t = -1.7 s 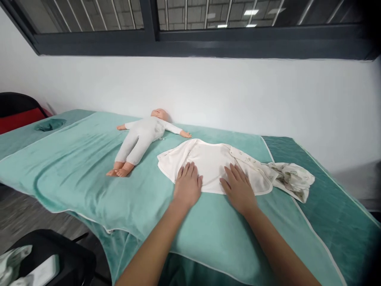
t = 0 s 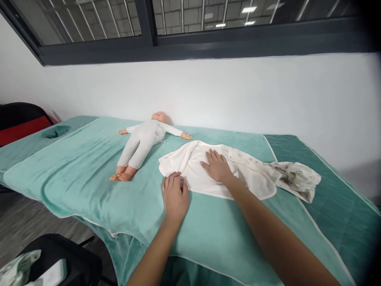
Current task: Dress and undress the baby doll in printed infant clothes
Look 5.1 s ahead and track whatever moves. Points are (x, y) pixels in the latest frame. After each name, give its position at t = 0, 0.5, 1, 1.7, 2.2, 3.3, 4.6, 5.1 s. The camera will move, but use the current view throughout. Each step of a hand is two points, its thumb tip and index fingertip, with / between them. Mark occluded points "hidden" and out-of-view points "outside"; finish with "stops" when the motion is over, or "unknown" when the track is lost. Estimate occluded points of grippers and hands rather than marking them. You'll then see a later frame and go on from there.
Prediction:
crumpled printed baby pants: (299, 179) (299, 179) (299, 179) (299, 179) (338, 189) (314, 185) stops
left hand: (184, 182)/(186, 181) (187, 182)/(189, 180) (227, 195)/(225, 188) (259, 200)/(258, 192) (258, 195)/(262, 192) (252, 189)/(254, 191) (247, 189)/(252, 190) (221, 215)/(226, 218)
right hand: (203, 161)/(207, 152) (230, 172)/(224, 165) (274, 168)/(275, 167) (275, 161)/(278, 161) (298, 164)/(291, 170) (275, 167)/(274, 165) (246, 170)/(247, 159) (240, 167)/(237, 157)

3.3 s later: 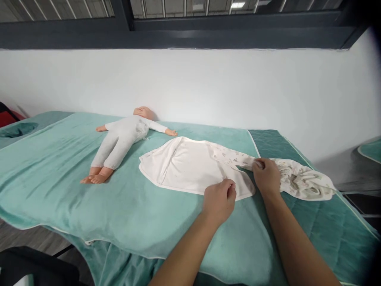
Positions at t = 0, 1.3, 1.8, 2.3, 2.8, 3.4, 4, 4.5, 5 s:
baby doll with white cloth body: (124, 132) (124, 132) (124, 132) (124, 132) (126, 136) (187, 149) (203, 163) (207, 164) (209, 165)
white printed baby shirt: (196, 166) (197, 167) (196, 168) (195, 174) (195, 174) (195, 174) (195, 174) (189, 173) (186, 172)
left hand: (232, 186)/(234, 188) (227, 187)/(232, 187) (199, 216)/(205, 219) (96, 177)/(103, 174) (110, 132)/(120, 139) (169, 145)/(179, 149) (181, 155)/(186, 162) (171, 153)/(170, 151) (160, 150)/(161, 149)
right hand: (255, 163)/(254, 161) (228, 167)/(228, 156) (221, 164)/(220, 154) (186, 153)/(188, 145) (136, 115)/(145, 115) (190, 116)/(203, 117) (189, 134)/(189, 127) (176, 145)/(177, 142) (172, 144)/(180, 146)

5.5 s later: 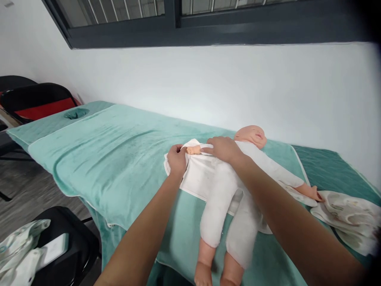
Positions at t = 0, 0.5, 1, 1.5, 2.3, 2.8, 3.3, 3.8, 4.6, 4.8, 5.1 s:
baby doll with white cloth body: (241, 179) (239, 177) (236, 176) (236, 172) (233, 170) (230, 171) stops
white printed baby shirt: (207, 177) (206, 177) (207, 176) (205, 174) (214, 168) (216, 167) (217, 164) (219, 164) (221, 168) (217, 167) (218, 167)
left hand: (184, 148)/(184, 147) (199, 151)/(199, 153) (193, 154)/(188, 150) (188, 152)/(186, 151) (228, 141)/(229, 142) (258, 197)/(263, 191) (218, 193)/(220, 187) (231, 195)/(233, 198) (171, 149)/(173, 145) (165, 148)/(169, 142) (171, 152)/(175, 146)
right hand: (203, 148)/(208, 148) (202, 147)/(206, 146) (251, 154)/(253, 146) (266, 161)/(266, 157) (254, 163)/(255, 152) (255, 163)/(254, 154) (232, 142)/(232, 140) (233, 138)/(230, 136) (238, 141)/(237, 140) (236, 141)/(233, 139) (255, 149)/(252, 147)

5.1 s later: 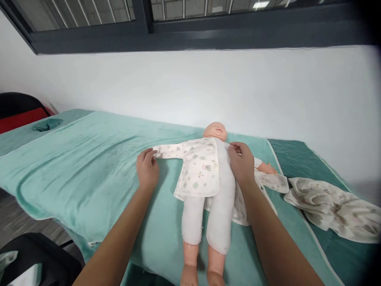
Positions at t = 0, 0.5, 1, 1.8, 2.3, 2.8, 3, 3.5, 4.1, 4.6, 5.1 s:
baby doll with white cloth body: (210, 171) (198, 171) (201, 171) (200, 171) (196, 170) (194, 170) (193, 170) (194, 171) stops
white printed baby shirt: (202, 168) (192, 165) (195, 166) (205, 168) (217, 178) (222, 173) (222, 172) (220, 175) (211, 172) (207, 167) (200, 166)
left hand: (153, 158)/(157, 151) (177, 168)/(180, 161) (181, 175)/(181, 168) (247, 162)/(249, 159) (239, 155)/(243, 151) (235, 159)/(236, 159) (233, 162)/(235, 161) (236, 164)/(237, 158) (227, 166)/(237, 153) (210, 135)/(214, 132) (171, 177)/(174, 172)
right hand: (232, 147)/(230, 145) (221, 166)/(221, 164) (230, 166)/(227, 162) (278, 176)/(281, 166) (247, 168)/(254, 175) (295, 159)/(294, 171) (299, 157)/(299, 169) (274, 161)/(270, 161) (234, 192)/(225, 174) (239, 176)/(237, 171) (216, 193)/(218, 174)

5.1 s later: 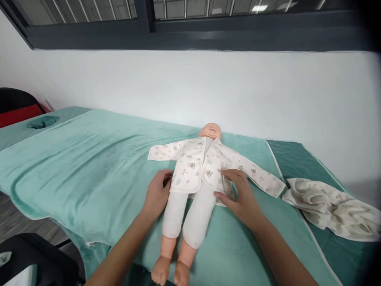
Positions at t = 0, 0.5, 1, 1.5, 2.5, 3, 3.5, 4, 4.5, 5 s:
baby doll with white cloth body: (196, 171) (200, 175) (201, 177) (201, 177) (201, 177) (201, 177) (201, 177) (201, 177) (202, 177) (210, 165)
white printed baby shirt: (201, 166) (202, 167) (206, 170) (204, 170) (204, 170) (204, 170) (203, 169) (204, 168) (206, 168) (212, 159)
left hand: (172, 177)/(175, 172) (177, 195)/(181, 182) (173, 193)/(177, 186) (170, 196)/(171, 197) (166, 197)/(170, 190) (167, 196)/(173, 193) (167, 197)/(174, 193) (168, 196)/(174, 194) (182, 165)/(190, 168) (194, 151)/(197, 149)
right hand: (218, 193)/(220, 174) (228, 195)/(222, 189) (234, 203)/(236, 190) (229, 203)/(227, 183) (212, 145)/(217, 149) (210, 142)/(210, 145) (201, 186)/(203, 162) (212, 229)/(208, 200) (239, 174)/(234, 170) (235, 155)/(229, 151)

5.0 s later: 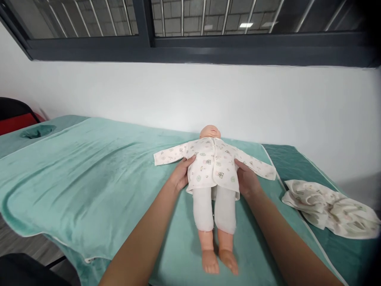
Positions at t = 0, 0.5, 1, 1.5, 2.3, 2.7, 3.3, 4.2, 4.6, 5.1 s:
crumpled printed baby pants: (329, 209) (329, 209) (329, 209) (329, 209) (329, 209) (329, 209) (329, 209) (344, 273) hidden hidden
left hand: (196, 156)/(199, 155) (156, 152)/(160, 146) (159, 157)/(152, 150) (189, 192)/(198, 180) (193, 191)/(201, 181) (186, 168)/(189, 173) (167, 177)/(162, 178) (200, 212)/(206, 208) unknown
right hand: (236, 160)/(230, 155) (269, 165)/(260, 156) (266, 170)/(269, 165) (230, 196)/(229, 182) (237, 191)/(237, 185) (247, 178)/(247, 188) (276, 203)/(273, 203) unknown

